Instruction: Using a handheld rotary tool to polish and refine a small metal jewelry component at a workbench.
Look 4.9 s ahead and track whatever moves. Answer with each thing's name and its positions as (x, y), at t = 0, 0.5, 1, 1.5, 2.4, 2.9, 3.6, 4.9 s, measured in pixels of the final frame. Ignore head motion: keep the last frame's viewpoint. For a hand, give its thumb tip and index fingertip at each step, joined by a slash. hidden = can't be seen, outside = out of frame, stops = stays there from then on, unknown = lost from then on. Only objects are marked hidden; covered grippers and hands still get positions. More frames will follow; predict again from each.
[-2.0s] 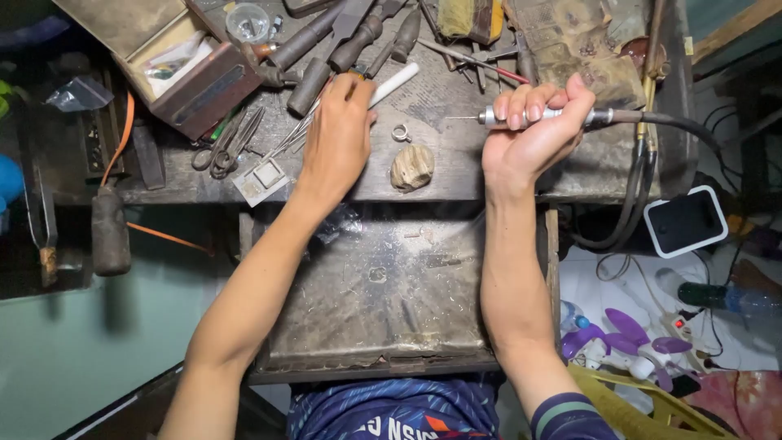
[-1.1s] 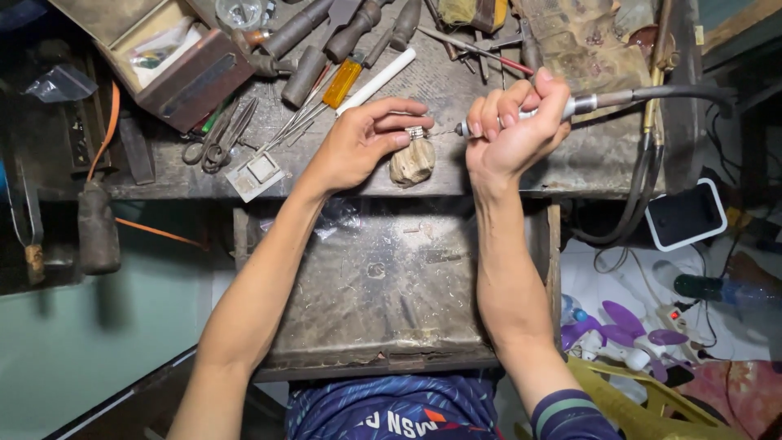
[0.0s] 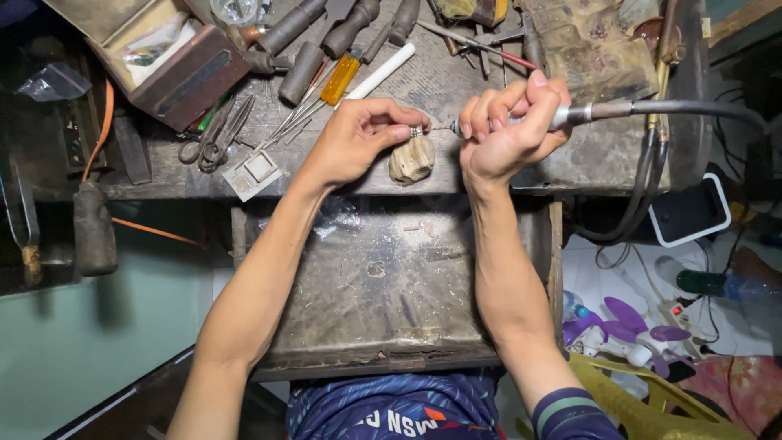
silver rotary tool handpiece: (519, 121) (515, 127) (509, 129) (502, 127) (504, 121) (504, 118) (503, 118) (535, 114)
left hand: (410, 133)/(419, 125) (417, 130)/(402, 128) (418, 130)/(404, 128) (420, 131)/(409, 131) (420, 130)/(407, 131) (420, 129)/(411, 130) (419, 128)/(407, 129) (415, 131)/(415, 128)
right hand: (533, 81)/(523, 118) (530, 86)/(520, 120) (525, 88)/(512, 120) (510, 88)/(500, 120) (511, 80)/(503, 113) (512, 80)/(504, 110) (511, 77)/(503, 110) (571, 73)/(539, 111)

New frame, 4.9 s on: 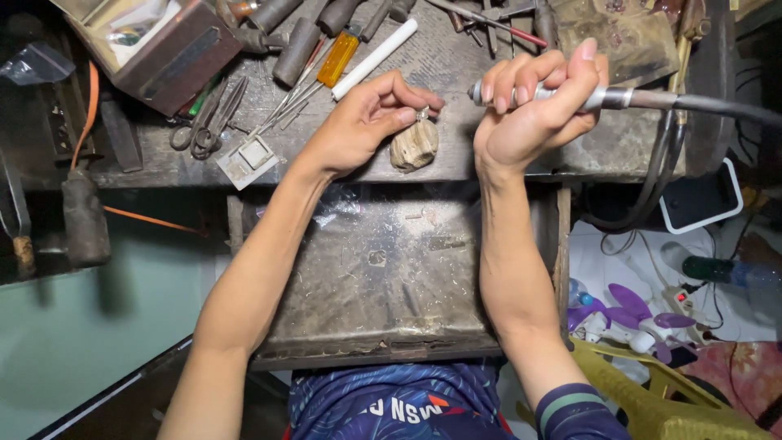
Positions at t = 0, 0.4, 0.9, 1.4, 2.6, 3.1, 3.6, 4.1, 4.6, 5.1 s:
silver rotary tool handpiece: (546, 95) (502, 36) (482, 38) (557, 73) (504, 96) (500, 94) (498, 92) stops
left hand: (417, 114)/(417, 111) (417, 113)/(416, 111) (417, 114)/(414, 113) (415, 112)/(408, 112) (419, 116)/(410, 114) (419, 115)/(403, 115) (417, 113)/(405, 115) (418, 114)/(408, 115) (418, 114)/(399, 115) (418, 114)/(402, 113)
right hand: (588, 49)/(551, 92) (499, 17)/(541, 13) (474, 25)/(509, 21) (596, 37)/(626, 15) (503, 50)/(500, 89) (492, 50)/(499, 87) (492, 48)/(497, 81) stops

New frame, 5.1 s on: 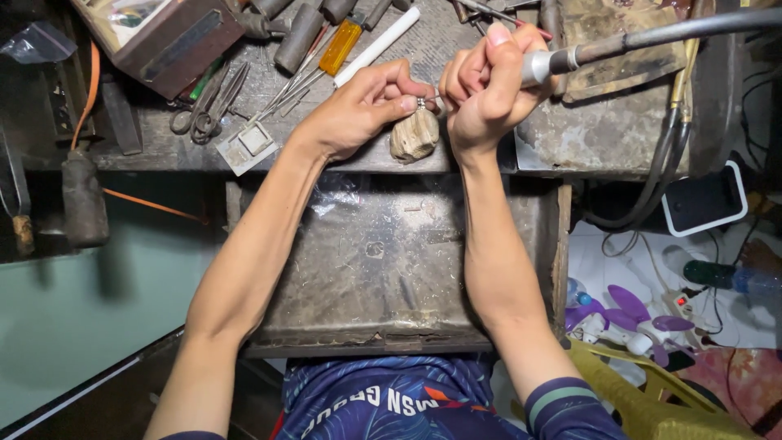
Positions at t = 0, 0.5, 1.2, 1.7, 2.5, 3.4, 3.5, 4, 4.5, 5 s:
small silver ring: (422, 103) (423, 104) (409, 88) (409, 87) (390, 62) (383, 59) (388, 61) (399, 65) (424, 106) (423, 103)
silver rotary tool handpiece: (506, 77) (561, 90) (575, 98) (563, 95) (487, 27) (509, 11) (497, 10) (496, 13) (540, 96) (522, 94)
left hand: (420, 102)/(403, 102) (420, 105)/(413, 103) (407, 81)/(426, 74) (405, 83)/(426, 75) (397, 71)/(391, 41) (391, 70)/(386, 50) (398, 72)/(393, 56) (402, 82)/(401, 51) (419, 107)/(422, 91) (419, 103)/(422, 93)
right hand: (499, 32)/(502, 68) (568, 48)/(549, 85) (597, 55)/(570, 97) (587, 51)/(559, 90) outside/(489, 13) outside outside outside (561, 44)/(542, 86) (530, 43)/(522, 87)

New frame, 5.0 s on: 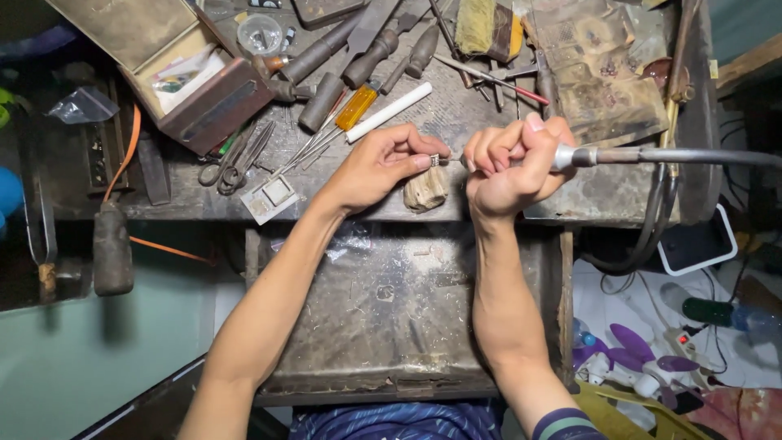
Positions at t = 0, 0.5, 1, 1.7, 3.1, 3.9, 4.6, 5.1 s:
small silver ring: (435, 160) (433, 161) (435, 160) (435, 159) (432, 117) (450, 131) (444, 123) (439, 123)
silver rotary tool handpiece: (528, 158) (512, 155) (507, 152) (511, 152) (523, 162) (504, 166) (498, 164) (492, 159)
left hand: (431, 161)/(434, 151) (432, 162)/(436, 153) (432, 160)/(436, 152) (434, 160)/(435, 152) (442, 138)/(446, 95) (449, 152)/(450, 115) (429, 129)/(422, 144) (423, 122)/(424, 143)
right hand: (533, 115)/(528, 152) (508, 114)/(508, 149) (500, 113)/(500, 148) (502, 112)/(503, 147) (494, 132)/(503, 138) (464, 146)/(478, 128) (461, 137)/(463, 121) (462, 130)/(455, 120)

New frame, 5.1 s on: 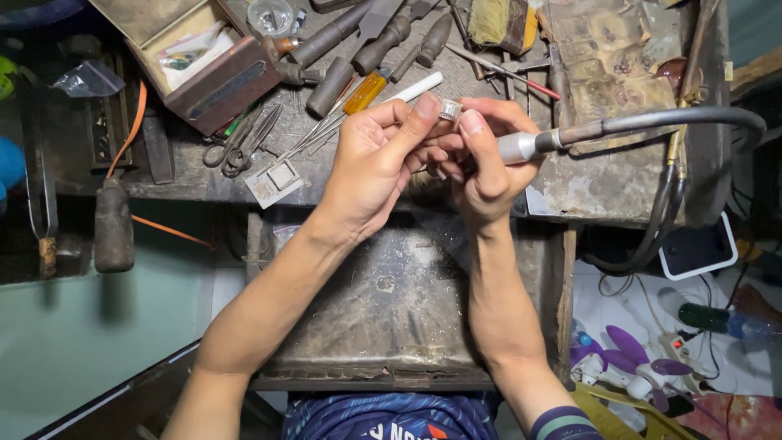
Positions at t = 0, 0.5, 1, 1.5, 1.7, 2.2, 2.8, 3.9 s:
small silver ring: (450, 110) (451, 111) (454, 111) (435, 134) (440, 145) (443, 152) stops
silver rotary tool handpiece: (501, 149) (502, 147) (500, 146) (544, 149) (548, 153) (538, 155) (519, 154) (519, 150)
left hand: (434, 107)/(433, 130) (451, 125)/(441, 96) (453, 130)/(444, 99) (440, 139)/(435, 117) (448, 156)/(441, 137) (439, 152)/(446, 134) (439, 147)/(447, 140) (442, 149)/(435, 153)
right hand: (472, 118)/(465, 108) (461, 115)/(464, 106) (467, 119)/(462, 106) (590, 113)/(543, 139) (592, 112)/(545, 145) (555, 111)/(538, 145) (516, 112)/(517, 150) (509, 118)/(520, 145)

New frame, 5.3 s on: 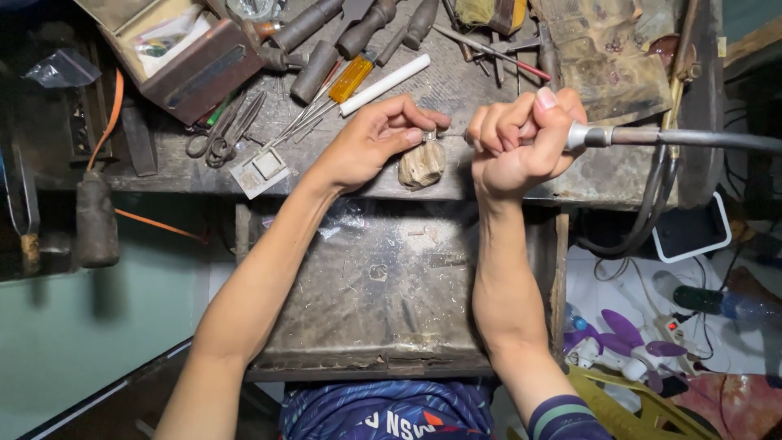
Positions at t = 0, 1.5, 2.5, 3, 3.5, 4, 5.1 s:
small silver ring: (429, 136) (429, 135) hidden hidden (399, 121) (399, 121) hidden
silver rotary tool handpiece: (538, 137) (520, 131) (560, 139) (550, 136) (572, 134) (582, 132) (563, 128)
white cylindrical stick: (385, 84) (385, 84) (385, 84) (385, 84) (385, 84) (385, 84) (427, 118)
left hand: (424, 135)/(434, 124) (423, 136)/(430, 127) (426, 124)/(434, 103) (444, 135)/(444, 145) (446, 159)/(431, 170) (451, 187)/(454, 171) (412, 134)/(412, 128)
right hand: (545, 92)/(542, 128) (523, 87)/(518, 122) (586, 98)/(566, 132) (577, 94)/(559, 130) (603, 95)/(579, 132) (615, 97)/(588, 131) (597, 83)/(570, 122)

